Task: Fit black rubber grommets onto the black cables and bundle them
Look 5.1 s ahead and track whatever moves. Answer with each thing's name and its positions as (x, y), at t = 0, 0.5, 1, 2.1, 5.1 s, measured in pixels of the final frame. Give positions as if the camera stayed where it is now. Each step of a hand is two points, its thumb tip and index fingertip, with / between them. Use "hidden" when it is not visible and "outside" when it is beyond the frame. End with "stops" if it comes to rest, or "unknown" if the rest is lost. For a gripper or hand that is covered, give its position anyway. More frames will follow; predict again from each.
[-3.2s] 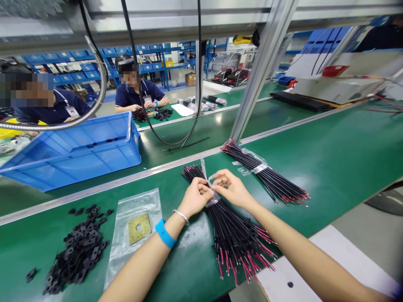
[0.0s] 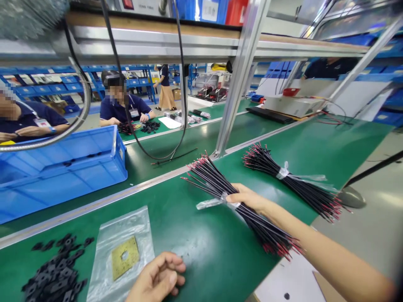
bundle of black cables with red tips: (239, 206) (207, 249) (210, 242) (197, 224) (157, 262)
clear plastic tie strip: (228, 201) (209, 253) (205, 241) (193, 212) (165, 267)
right hand: (223, 195)/(223, 196) (203, 247)/(193, 239) (200, 244)/(191, 226) (187, 204)/(194, 200) unknown

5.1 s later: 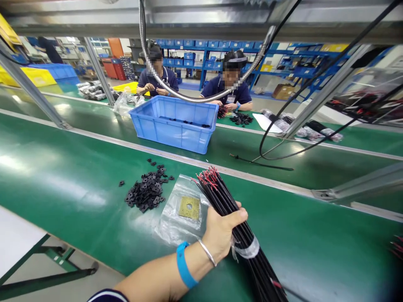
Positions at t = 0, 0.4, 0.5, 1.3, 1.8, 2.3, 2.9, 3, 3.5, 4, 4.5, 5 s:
bundle of black cables with red tips: (242, 237) (247, 227) (249, 227) (248, 228) (246, 227) (244, 226) (254, 232) (252, 233) (262, 235) (252, 238) (247, 238) (256, 243)
clear plastic tie strip: (247, 248) (260, 246) (263, 248) (260, 243) (255, 240) (252, 239) (263, 248) (261, 248) (272, 248) (257, 245) (261, 248) (263, 257)
single black cable with red tips: hidden (360, 287) (311, 266) hidden hidden hidden hidden hidden hidden hidden hidden hidden
single black cable with red tips: hidden hidden hidden hidden (273, 283) outside (257, 227) hidden hidden hidden hidden hidden
left hand: (250, 215)/(239, 206) (250, 214)/(241, 198) (251, 213)/(244, 198) (245, 207)/(238, 196) (242, 203)/(236, 198) (240, 202)/(235, 199) (249, 212)/(249, 201) (248, 211)/(246, 203) (248, 211)/(250, 199) (239, 207)/(234, 206) (232, 204)/(232, 209) (242, 211)/(240, 212)

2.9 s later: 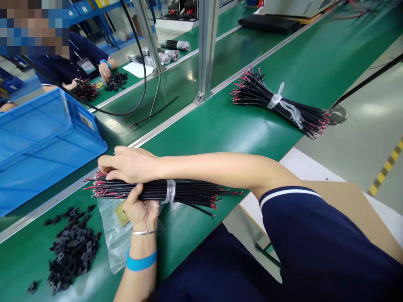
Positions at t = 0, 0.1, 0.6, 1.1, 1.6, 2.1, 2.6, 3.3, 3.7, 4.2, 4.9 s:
bundle of black cables with red tips: (157, 190) (158, 192) (162, 186) (166, 190) (165, 192) (164, 195) (168, 196) (166, 195) (171, 197) (172, 196) (165, 207)
clear plastic tie strip: (170, 191) (171, 192) (183, 182) (183, 185) (185, 184) (192, 186) (195, 183) (192, 182) (193, 183) (196, 186) (194, 195)
left hand: (142, 182)/(135, 174) (143, 182)/(137, 177) (122, 195)/(133, 173) (143, 181)/(141, 183) (142, 182)/(143, 186) (140, 186)/(144, 185) (141, 185)/(143, 183) (136, 185)/(146, 186) (146, 182)/(148, 186) (145, 183)/(148, 186) (134, 190)/(136, 189)
right hand: (105, 177)/(108, 173) (124, 181)/(120, 169) (194, 200)/(175, 189) (176, 198)/(172, 195) (190, 199)/(199, 200) (183, 193)/(178, 198) (189, 182)/(183, 191) (173, 198)/(174, 201) (179, 181)/(170, 163) (175, 189)/(175, 193) (173, 197)/(172, 198)

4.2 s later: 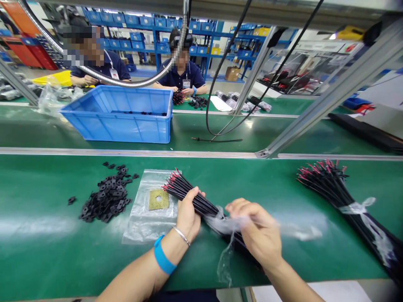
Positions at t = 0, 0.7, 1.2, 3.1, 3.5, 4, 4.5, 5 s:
bundle of black cables with red tips: (213, 216) (211, 222) (215, 223) (187, 202) (211, 212) (221, 221) (232, 230) (230, 230)
clear plastic tie strip: (224, 223) (216, 230) (219, 212) hidden (272, 184) stops
left hand: (197, 188)/(196, 191) (195, 188)/(192, 188) (172, 187)/(177, 181) (149, 176)/(153, 167) (191, 188)/(189, 179) (196, 257)/(195, 232) (171, 264)/(176, 255) (149, 192)/(151, 184)
right hand: (248, 218)/(243, 221) (224, 219)/(221, 220) (227, 202)/(232, 204) unknown

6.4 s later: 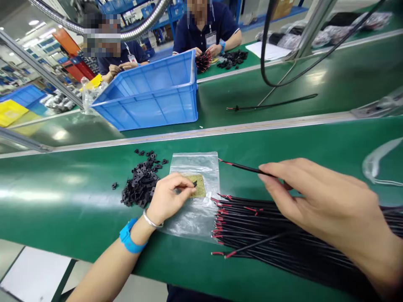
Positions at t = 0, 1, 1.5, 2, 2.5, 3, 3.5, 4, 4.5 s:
single black cable with red tips: (315, 190) (313, 208) (315, 209) (313, 221) (302, 228) (300, 234) (304, 229) (298, 217) (297, 169)
black rubber grommet: (195, 184) (201, 189) (207, 197) (212, 208) (216, 215) (220, 223) (224, 217) (222, 204) (236, 168)
left hand: (195, 189)/(194, 190) (200, 187)/(192, 183) (206, 200)/(197, 191) (220, 221)/(212, 205) (222, 225)/(218, 210) (225, 234)/(220, 215) (230, 235)/(224, 210) (215, 212)/(217, 198) (158, 181)/(159, 179)
right hand: (269, 178)/(261, 172) (245, 199)/(237, 200) (247, 197)/(237, 198) (242, 213)/(236, 215) (244, 222)/(241, 232) (237, 226)/(240, 237) (239, 218)/(243, 234) (235, 212)/(230, 214) (254, 180)/(245, 178)

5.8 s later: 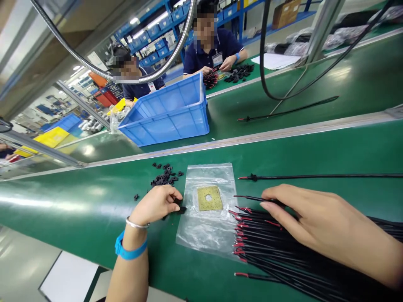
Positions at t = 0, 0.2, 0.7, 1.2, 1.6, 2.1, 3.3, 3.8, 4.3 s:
single black cable with red tips: (321, 211) (325, 213) (336, 222) (343, 229) (375, 263) (339, 265) (319, 181) stops
black rubber grommet: (178, 202) (184, 200) (218, 202) (222, 207) (230, 213) (243, 228) (250, 181) stops
black rubber grommet: hidden hidden hidden hidden hidden hidden hidden (175, 200) (216, 200)
left hand: (180, 206)/(182, 202) (185, 204)/(190, 197) (216, 205)/(215, 208) (219, 199)/(213, 208) (231, 219)/(220, 203) (245, 237)/(239, 225) (174, 202)/(178, 200) (174, 199)/(175, 202) (214, 202)/(216, 199)
right hand: (269, 204)/(264, 201) (269, 203)/(264, 201) (263, 208)/(256, 206) (259, 212)/(253, 213) (258, 225)/(258, 227) (252, 234)/(253, 238) (275, 179)/(270, 180) (283, 179)/(277, 180) (291, 226)/(291, 229)

